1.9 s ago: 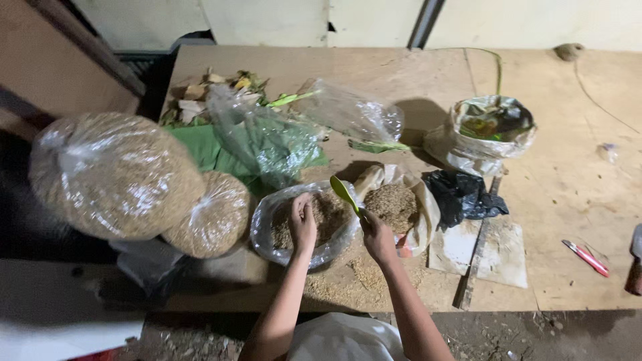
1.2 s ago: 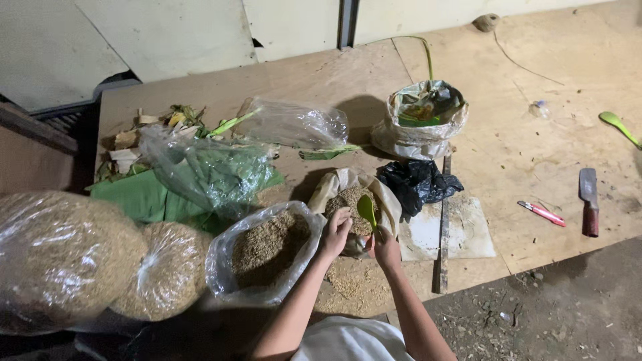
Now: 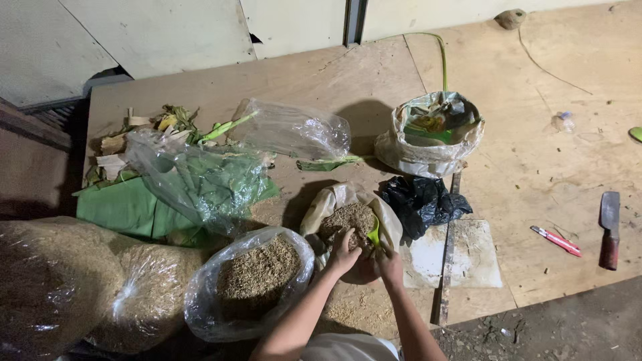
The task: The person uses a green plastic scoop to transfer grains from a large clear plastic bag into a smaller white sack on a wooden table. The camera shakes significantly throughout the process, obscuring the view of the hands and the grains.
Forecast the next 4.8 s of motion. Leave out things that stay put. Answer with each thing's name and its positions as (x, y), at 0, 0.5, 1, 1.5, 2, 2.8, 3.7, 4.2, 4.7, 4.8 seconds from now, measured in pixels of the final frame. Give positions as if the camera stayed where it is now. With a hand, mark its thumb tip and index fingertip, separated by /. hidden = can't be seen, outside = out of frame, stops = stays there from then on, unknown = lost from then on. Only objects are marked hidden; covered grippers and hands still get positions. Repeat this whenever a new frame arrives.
green plastic scoop: (374, 234) (371, 229) (310, 237) (250, 274) (245, 279) (266, 222) (365, 230) (374, 236) (363, 232) (362, 231)
left hand: (359, 249)/(353, 227) (350, 234)/(354, 227) (254, 255)/(262, 256) (204, 291)/(210, 286) (218, 269)/(211, 257) (199, 268)/(200, 262) (287, 241)/(296, 241) (349, 240)/(337, 223) (352, 230)/(341, 212) (354, 228)/(345, 211)
right hand: (379, 248)/(380, 241) (378, 245)/(377, 236) (326, 258)/(322, 246) (276, 293)/(270, 279) (270, 292)/(264, 281) (275, 251)/(277, 249) (365, 253)/(366, 251) (377, 255)/(381, 252) (375, 243)/(370, 237) (374, 245)/(371, 238)

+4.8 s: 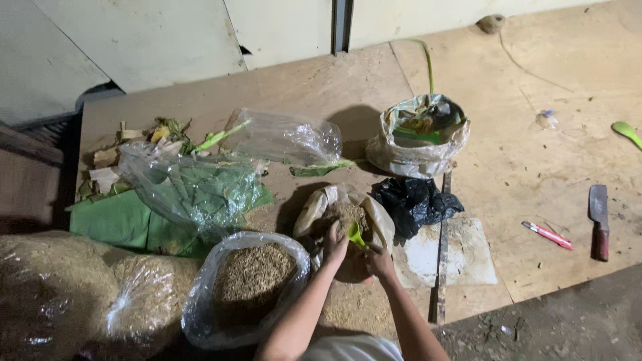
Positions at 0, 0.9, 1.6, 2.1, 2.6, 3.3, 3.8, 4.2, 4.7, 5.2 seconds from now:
green plastic scoop: (356, 236) (357, 225) (265, 270) (245, 273) (309, 250) (365, 243) (362, 233) (359, 228) (358, 233) (364, 228)
left hand: (348, 233)/(337, 216) (324, 224)/(324, 226) (207, 291)/(214, 297) (191, 305)/(198, 310) (252, 276)/(256, 285) (334, 248)/(337, 248) (340, 233)/(342, 230) (347, 231)/(333, 214) (349, 232)/(338, 216) (341, 226)/(342, 221)
right hand: (368, 249)/(365, 242) (371, 242)/(366, 239) (287, 284)/(283, 286) (272, 294)/(271, 279) (328, 279)/(324, 268) (376, 269)/(371, 261) (370, 248)/(370, 240) (370, 246)/(372, 248) (367, 243)/(366, 240) (376, 244)/(374, 238)

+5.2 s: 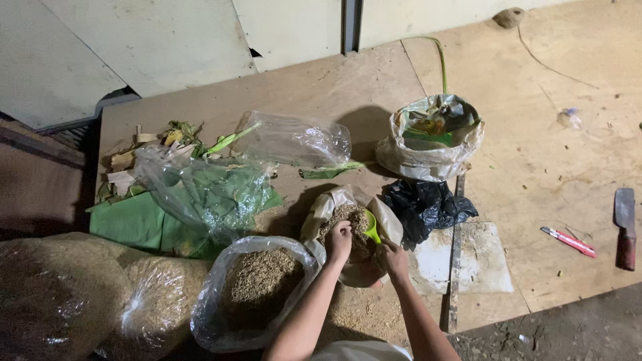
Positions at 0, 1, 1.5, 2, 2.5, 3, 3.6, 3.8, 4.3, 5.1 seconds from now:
green plastic scoop: (371, 229) (331, 240) (258, 285) (241, 303) (293, 257) (360, 254) (374, 234) (365, 242) (361, 243) (357, 228)
left hand: (348, 227)/(349, 221) (281, 240)/(288, 248) (209, 288)/(218, 285) (195, 299)/(203, 297) (251, 269)/(263, 270) (330, 248)/(330, 243) (347, 239)/(329, 223) (352, 241)/(332, 223) (354, 238)/(341, 221) (331, 236)/(324, 220)
right hand: (383, 245)/(382, 239) (349, 261)/(344, 254) (281, 297)/(277, 291) (266, 316)/(258, 305) (319, 289)/(319, 272) (370, 277)/(370, 267) (380, 254)/(385, 254) (372, 256)/(372, 259) (367, 252)/(367, 246) (369, 249)/(365, 237)

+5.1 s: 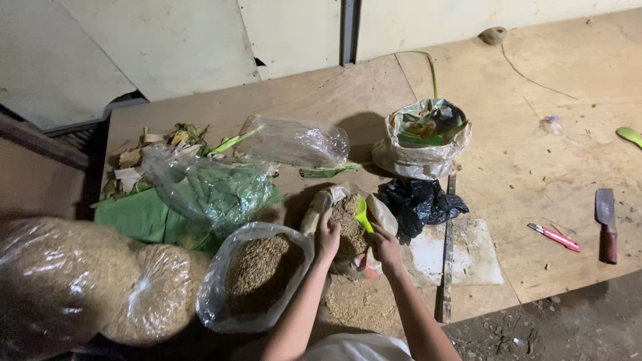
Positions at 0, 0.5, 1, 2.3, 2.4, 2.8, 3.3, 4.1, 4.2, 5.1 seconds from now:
green plastic scoop: (362, 215) (303, 233) (245, 260) (369, 227) (370, 225) (369, 224) (358, 230) (347, 223) (339, 225) (280, 237)
left hand: (338, 222)/(332, 207) (260, 247)/(254, 234) (204, 282)/(198, 272) (345, 218)/(342, 225) (352, 221)/(344, 222) (354, 230)/(336, 215) (357, 231)/(346, 215) (322, 218)/(320, 207) (308, 222)/(309, 214) (200, 303)/(190, 291)
right hand: (374, 233)/(370, 224) (321, 252)/(314, 242) (275, 280)/(266, 266) (378, 249)/(382, 243) (378, 248)/(382, 239) (370, 238)/(372, 242) (369, 242)/(365, 237) (360, 237)/(355, 229) (352, 241)/(346, 231) (290, 264)/(292, 261)

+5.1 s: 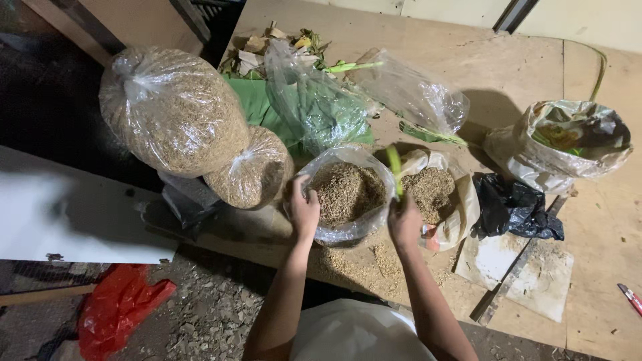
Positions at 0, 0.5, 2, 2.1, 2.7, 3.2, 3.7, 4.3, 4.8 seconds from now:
green plastic scoop: (395, 170) (429, 165) (381, 163) (362, 163) (415, 156) (461, 202) (456, 202) (457, 191) (473, 175)
open clear plastic bag of grain: (343, 195) (357, 195) (335, 194) (339, 192) (344, 197) stops
left hand: (309, 192)/(304, 179) (308, 187)/(312, 188) (358, 239)/(356, 238) (360, 238)/(357, 236) (392, 222)/(382, 227) (452, 205)/(445, 188) (445, 198)/(424, 180) (453, 199)/(446, 179) (451, 186)/(458, 171)
right hand: (394, 198)/(395, 197) (413, 195)/(410, 197) (382, 191)/(384, 185) (367, 195)/(368, 188) (402, 185)/(402, 177) (458, 220)/(463, 220) (462, 214)/(459, 208) (463, 208)/(459, 202) (479, 200)/(476, 189)

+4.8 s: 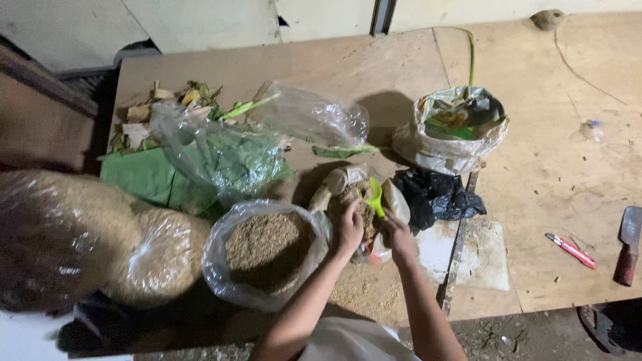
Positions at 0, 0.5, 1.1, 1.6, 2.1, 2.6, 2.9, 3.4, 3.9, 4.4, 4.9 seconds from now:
green plastic scoop: (375, 198) (315, 222) (280, 240) (349, 234) (377, 224) (387, 209) (374, 214) (371, 222) (378, 214) (326, 216) (251, 249)
left hand: (358, 216)/(360, 199) (258, 245)/(265, 236) (223, 272)/(232, 266) (270, 266)/(276, 259) (351, 250)/(346, 232) (357, 210)/(336, 205) (354, 212)/(333, 202) (364, 223)/(354, 209) (356, 209)/(356, 193) (274, 232)/(279, 220) (224, 265)/(224, 254)
right hand: (387, 221)/(383, 209) (333, 244)/(328, 234) (300, 272)/(299, 255) (362, 267)/(365, 256) (393, 251)/(393, 243) (393, 220)/(395, 232) (381, 227)/(382, 222) (374, 231)/(373, 229) (381, 230)/(378, 230) (337, 235)/(335, 240) (277, 267)/(276, 257)

